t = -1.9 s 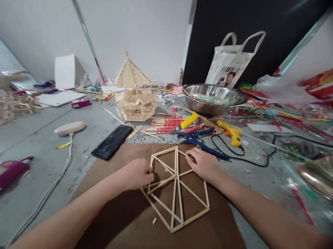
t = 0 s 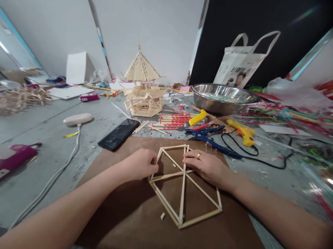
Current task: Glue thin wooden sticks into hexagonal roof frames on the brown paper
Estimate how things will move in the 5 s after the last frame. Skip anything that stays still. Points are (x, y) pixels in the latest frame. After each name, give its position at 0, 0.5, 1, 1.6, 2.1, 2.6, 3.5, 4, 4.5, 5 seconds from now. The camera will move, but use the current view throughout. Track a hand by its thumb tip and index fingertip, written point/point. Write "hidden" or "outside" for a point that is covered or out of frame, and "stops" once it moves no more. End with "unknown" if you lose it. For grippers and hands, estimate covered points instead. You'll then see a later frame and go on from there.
left hand: (154, 166)/(152, 170) (158, 161)/(160, 160) (160, 159)/(163, 159) (158, 162)/(164, 160) (157, 162)/(160, 162) (155, 162)/(163, 151) (155, 166)/(161, 153) (154, 167)/(163, 155) stops
right hand: (192, 164)/(183, 163) (192, 164)/(184, 164) (192, 167)/(185, 165) (191, 171)/(186, 166) (192, 164)/(187, 163) (193, 157)/(190, 156) (193, 157)/(187, 151) stops

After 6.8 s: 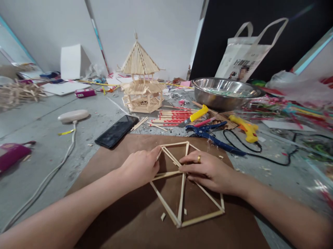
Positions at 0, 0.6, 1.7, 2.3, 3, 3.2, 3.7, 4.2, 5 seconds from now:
hexagonal wooden stick frame: (183, 171) (184, 171) (186, 170) (186, 148) (182, 142) (180, 157) (180, 162) (180, 164) (182, 165)
hexagonal wooden stick frame: (185, 172) (186, 172) (187, 172) (186, 170) (183, 166) (182, 165) (181, 165) (181, 166) (183, 168)
left hand: (156, 161)/(161, 150) (156, 161)/(162, 149) (161, 158)/(164, 147) (156, 153)/(158, 154) (164, 172)/(158, 175) (165, 174)/(160, 178) (164, 177)/(162, 180) (166, 180)/(163, 183) (162, 151)/(161, 146)
right hand: (191, 177)/(179, 172) (191, 177)/(184, 173) (193, 162)/(186, 161) (212, 150)/(206, 147) (205, 152)/(203, 150) (196, 162)/(194, 163) (191, 166)/(191, 167) (191, 168)/(192, 171) (192, 169)/(195, 174)

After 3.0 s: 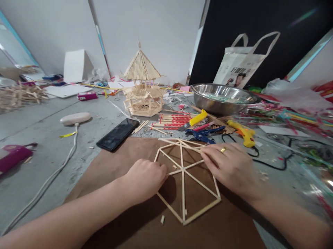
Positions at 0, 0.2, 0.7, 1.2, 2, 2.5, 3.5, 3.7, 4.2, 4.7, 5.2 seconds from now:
hexagonal wooden stick frame: (182, 146) (181, 161) (180, 166) (180, 168) (182, 168) (183, 171) (185, 171) stops
left hand: (165, 175)/(158, 178) (165, 177)/(160, 181) (165, 180)/(162, 184) (167, 183)/(164, 186) (162, 154)/(162, 150) (164, 160)/(163, 150) (171, 166)/(170, 166) (171, 168)/(168, 169) (173, 173)/(169, 171) (172, 173)/(168, 174) (173, 174)/(169, 176)
right hand: (205, 155)/(203, 154) (196, 165)/(194, 166) (191, 170)/(190, 171) (191, 172)/(191, 174) (192, 172)/(195, 177) (193, 174)/(196, 179) (193, 174)/(196, 178) (193, 173)/(196, 178) (194, 174)/(198, 178) stops

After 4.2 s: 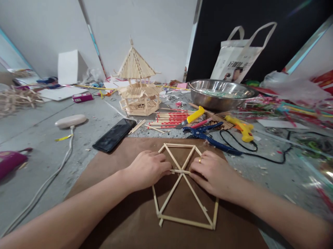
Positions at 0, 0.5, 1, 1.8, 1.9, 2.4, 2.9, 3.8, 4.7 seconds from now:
hexagonal wooden stick frame: (182, 172) (182, 171) (182, 172) (180, 170) (180, 170) (180, 170) (180, 170) (168, 164) (168, 164)
hexagonal wooden stick frame: (182, 173) (182, 173) (182, 173) (181, 172) (181, 171) (180, 171) (180, 171) (168, 165) (168, 165)
left hand: (170, 172)/(166, 170) (169, 172)/(165, 174) (171, 173)/(167, 175) (169, 172)/(164, 176) (168, 172)/(165, 175) (166, 174)/(168, 176) (163, 174)/(166, 176) (156, 159)/(159, 161) (146, 159)/(135, 163)
right hand: (192, 172)/(196, 176) (192, 170)/(195, 175) (194, 172)/(197, 176) (193, 170)/(194, 175) (193, 170)/(194, 174) (192, 170)/(191, 170) (199, 153)/(198, 155) (194, 159)/(197, 162) (194, 153)/(189, 145)

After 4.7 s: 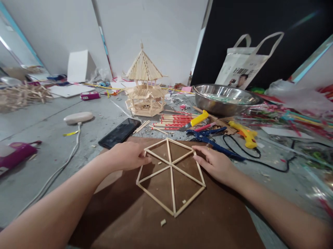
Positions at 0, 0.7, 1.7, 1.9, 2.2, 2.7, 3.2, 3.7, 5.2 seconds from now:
hexagonal wooden stick frame: (171, 165) (164, 167) (167, 164) (167, 159) (168, 157) stops
hexagonal wooden stick frame: (171, 165) (164, 167) (167, 166) (167, 161) stops
left hand: (150, 158)/(139, 162) (150, 145)/(148, 147) (161, 162)/(164, 157) (159, 158)/(163, 154) (159, 153)/(160, 152) (177, 191)/(168, 186) (178, 192)/(173, 189) (166, 162)/(171, 159) (166, 170)/(173, 159)
right hand: (197, 155)/(192, 148) (196, 169)/(192, 173) (200, 169)/(192, 169) (200, 170)/(192, 170) (200, 173)/(192, 173) (204, 160)/(195, 160) (201, 160)/(193, 159) (201, 161)/(191, 157) (199, 162)/(191, 158)

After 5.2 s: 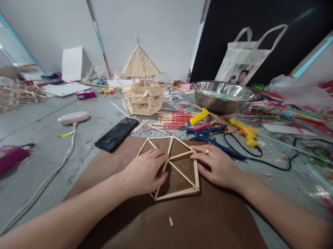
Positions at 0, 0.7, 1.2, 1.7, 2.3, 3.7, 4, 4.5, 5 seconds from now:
hexagonal wooden stick frame: (169, 160) (169, 159) (169, 159) (169, 159) (169, 159) (213, 147) (199, 107) (183, 112) (181, 118)
left hand: (165, 172)/(172, 160) (164, 170)/(172, 159) (164, 171)/(171, 159) (165, 171)/(173, 159) (165, 171)/(172, 157) (159, 161)/(164, 156) (171, 180)/(162, 170) (160, 175)/(158, 175) (158, 173)/(157, 173)
right hand: (199, 163)/(191, 159) (199, 163)/(191, 159) (201, 163)/(191, 157) (200, 160)/(193, 155) (199, 158)/(191, 154) (215, 128)/(210, 123) (208, 106)/(208, 109) (191, 108)/(190, 109) (191, 112)/(191, 113)

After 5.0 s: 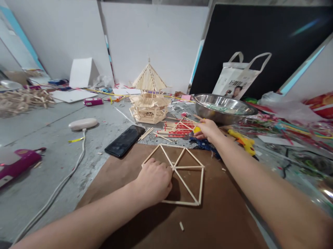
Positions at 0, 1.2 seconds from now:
left hand: (168, 179)/(166, 180) (163, 159)/(160, 158)
right hand: (194, 122)/(194, 123) (178, 137)/(178, 139)

